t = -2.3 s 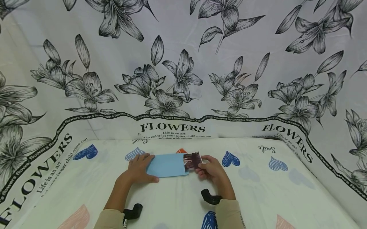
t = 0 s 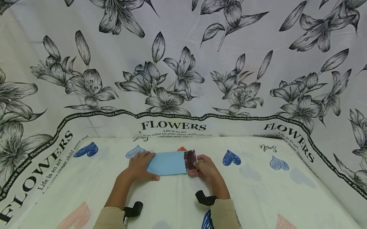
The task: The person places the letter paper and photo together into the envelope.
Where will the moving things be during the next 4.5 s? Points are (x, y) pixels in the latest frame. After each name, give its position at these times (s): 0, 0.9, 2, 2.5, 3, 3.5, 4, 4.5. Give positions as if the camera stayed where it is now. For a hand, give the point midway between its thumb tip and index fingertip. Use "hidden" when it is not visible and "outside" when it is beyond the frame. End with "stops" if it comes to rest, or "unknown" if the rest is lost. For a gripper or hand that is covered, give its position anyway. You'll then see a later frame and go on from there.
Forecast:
right hand: (190, 162) (192, 163) (189, 164) (188, 164) (184, 165) (181, 165) (180, 166) (178, 165)

